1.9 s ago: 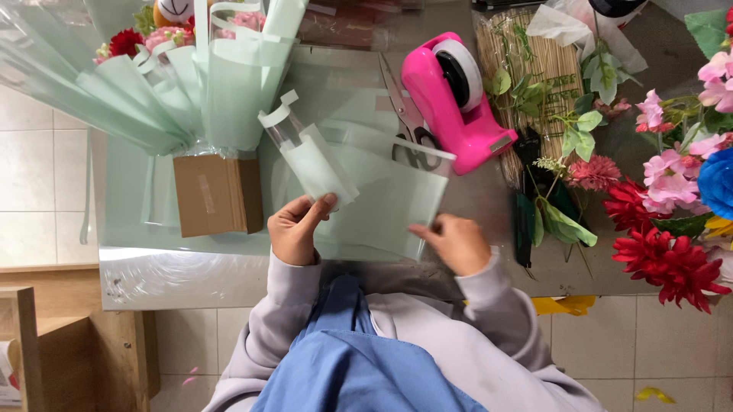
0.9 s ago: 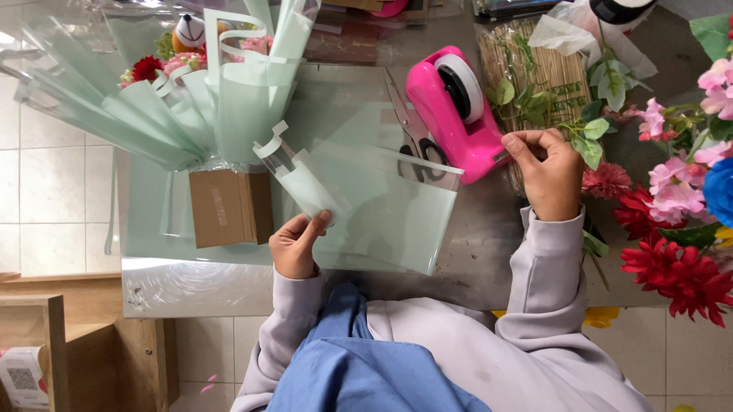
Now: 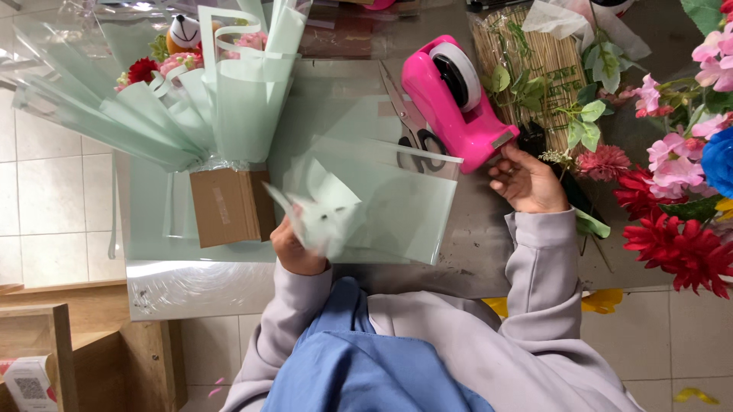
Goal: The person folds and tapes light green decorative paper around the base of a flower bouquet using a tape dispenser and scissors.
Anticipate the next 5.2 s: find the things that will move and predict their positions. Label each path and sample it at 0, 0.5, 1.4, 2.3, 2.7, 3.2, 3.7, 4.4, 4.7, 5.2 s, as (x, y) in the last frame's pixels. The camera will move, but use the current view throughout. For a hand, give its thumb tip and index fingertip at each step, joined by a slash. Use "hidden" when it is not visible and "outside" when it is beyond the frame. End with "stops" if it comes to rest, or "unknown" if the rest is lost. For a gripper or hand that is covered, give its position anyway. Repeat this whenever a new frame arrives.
folded light green paper piece: (321, 214) (377, 295) (395, 301) (309, 206) (314, 204) (317, 175) (331, 181) (327, 172) (335, 170) (348, 184)
left hand: (325, 218)/(321, 221) (360, 248)/(358, 259) (360, 267)/(351, 271) (331, 237)/(328, 244) (336, 235)/(334, 240) (353, 211)/(353, 203) (357, 216)/(360, 216) (349, 211)/(355, 213) (356, 216)/(358, 220) (365, 233)/(365, 224)
right hand: (509, 153)/(502, 159) (394, 247)/(393, 245) (379, 256)/(374, 212) (516, 125)/(522, 130) (526, 146)/(517, 152) (415, 221)/(412, 211) (376, 215)/(400, 184) (368, 232)/(387, 204) (376, 230)/(402, 200) (386, 241)/(413, 212)

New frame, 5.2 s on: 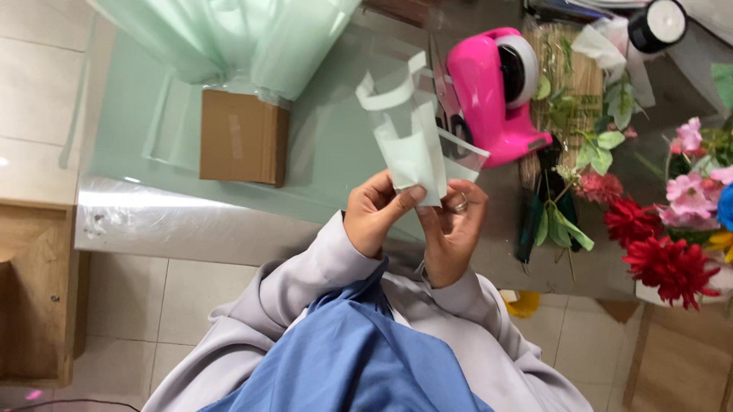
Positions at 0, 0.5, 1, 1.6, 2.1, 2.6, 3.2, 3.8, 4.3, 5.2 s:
folded light green paper piece: (409, 143) (397, 178) (135, 134) (215, 99) (352, 133) (374, 117) (364, 109) (363, 102) (364, 97) (356, 97)
green-wrapped flower bouquet with cardboard base: (240, 51) (240, 51) (240, 51) (237, 37) (359, 86) (365, 86) (359, 79) stops
left hand: (428, 195)/(423, 187) (401, 230)/(400, 224) (186, 160)/(178, 161) (223, 137)/(217, 131) (347, 178)/(344, 170) (369, 166)/(356, 150) (340, 148)/(333, 154) (342, 147)/(333, 157) (350, 151)/(354, 144) (337, 159)/(349, 143)
right hand: (425, 210)/(458, 188) (397, 228)/(443, 193) (319, 197)/(328, 165) (268, 116)/(290, 117) (387, 177)/(414, 167) (376, 166)/(383, 170) (364, 156)/(382, 169) (360, 156)/(350, 146) (361, 161)/(354, 150) (362, 137)/(376, 136)

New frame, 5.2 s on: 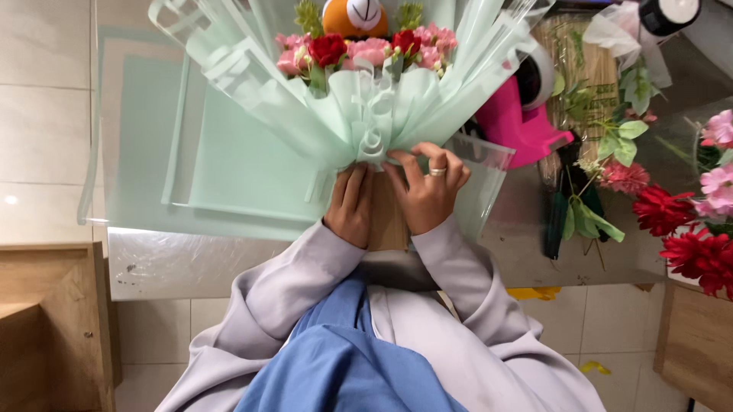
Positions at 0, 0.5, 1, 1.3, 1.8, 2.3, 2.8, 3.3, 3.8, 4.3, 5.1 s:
right hand: (383, 163)/(398, 161) (381, 154)/(394, 165) (397, 178)/(390, 167) (394, 179)/(385, 166) (395, 182)/(385, 170) (393, 172)/(403, 170) (385, 142)/(399, 146) (378, 158)/(364, 159) (381, 144)/(370, 151) (383, 158)/(367, 165) (389, 149)/(410, 141)

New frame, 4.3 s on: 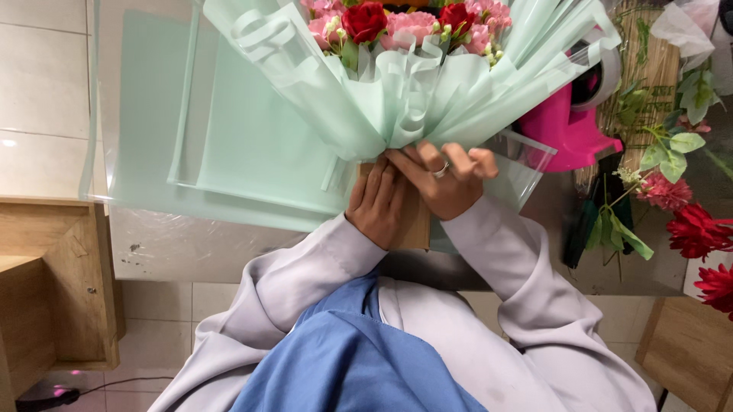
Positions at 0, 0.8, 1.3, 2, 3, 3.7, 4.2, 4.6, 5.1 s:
strip of clear tape: hidden hidden hidden hidden hidden hidden (608, 109) (588, 174) (479, 186)
left hand: (397, 191)/(407, 174) (397, 194)/(405, 160) (398, 186)/(413, 158) (400, 184)/(412, 159) (397, 187)/(407, 161) (396, 183)/(406, 157) (396, 190)/(415, 161) stops
right hand: (415, 154)/(395, 160) (427, 150)/(452, 144) (426, 186)/(424, 170) (419, 188)/(416, 163) (424, 132)/(432, 127) (677, 109)/(667, 107) (616, 120)/(610, 140) (614, 180)/(605, 184) (485, 203)/(482, 202)

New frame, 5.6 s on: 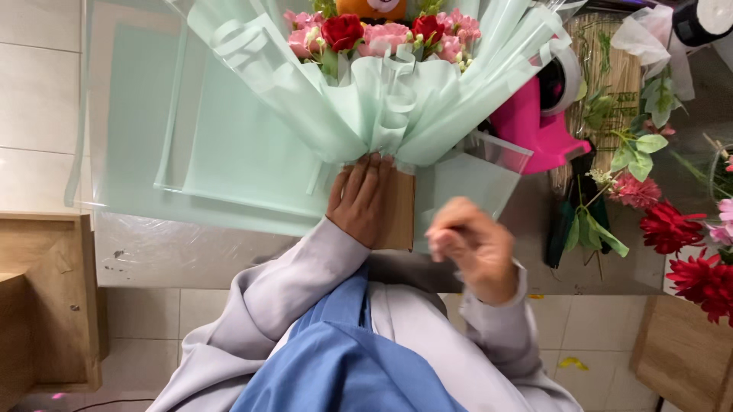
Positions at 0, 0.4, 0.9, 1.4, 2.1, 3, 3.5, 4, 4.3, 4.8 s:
strip of clear tape: (429, 223) (390, 175) (402, 172) (387, 191) (381, 165) hidden hidden hidden hidden hidden
right hand: (437, 235)/(433, 240) (402, 188)/(395, 192) (412, 183)/(418, 185) (388, 207)/(388, 212) (381, 177)/(386, 177) (379, 226)/(384, 228) (389, 213)/(394, 212) (398, 170)/(404, 174) stops

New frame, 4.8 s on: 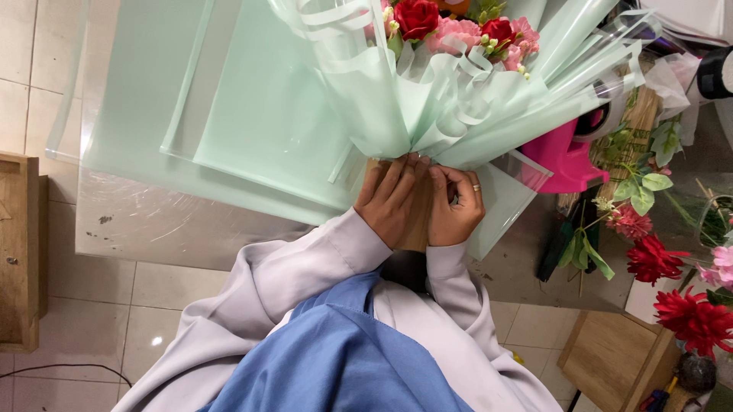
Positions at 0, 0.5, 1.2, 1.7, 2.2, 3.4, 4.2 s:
right hand: (436, 170)/(437, 173) (434, 162)/(441, 175) (428, 161)/(438, 177) (434, 173)/(437, 168) (441, 172)/(433, 168) (462, 206)/(461, 184) (445, 177)/(443, 184)

